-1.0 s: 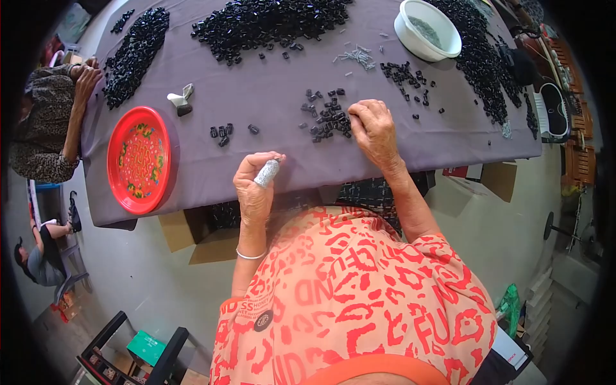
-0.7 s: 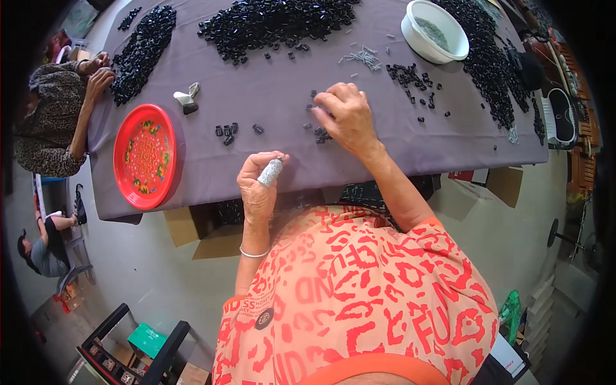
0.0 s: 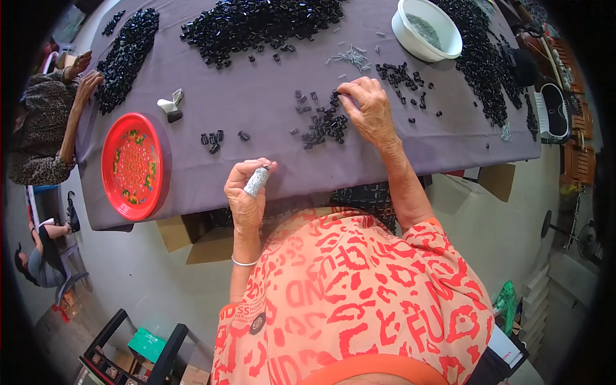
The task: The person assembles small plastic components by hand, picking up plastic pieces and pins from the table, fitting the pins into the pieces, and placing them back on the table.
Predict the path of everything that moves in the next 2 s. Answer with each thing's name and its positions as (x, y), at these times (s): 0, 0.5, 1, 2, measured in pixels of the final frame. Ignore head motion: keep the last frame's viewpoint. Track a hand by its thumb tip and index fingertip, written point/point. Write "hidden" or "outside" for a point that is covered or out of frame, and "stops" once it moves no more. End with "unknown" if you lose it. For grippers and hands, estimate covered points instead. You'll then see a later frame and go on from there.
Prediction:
small black plastic piece: (336, 93) (344, 93) (340, 125) (307, 163)
small gray pin: (269, 166) (271, 164) (271, 163) (283, 167)
left hand: (260, 174)/(259, 169) (260, 175)/(259, 167) (261, 172)/(260, 163) (273, 175)/(272, 165)
right hand: (345, 96)/(343, 90) (344, 95)/(341, 87) (349, 126)/(338, 107) (310, 165)/(308, 154)

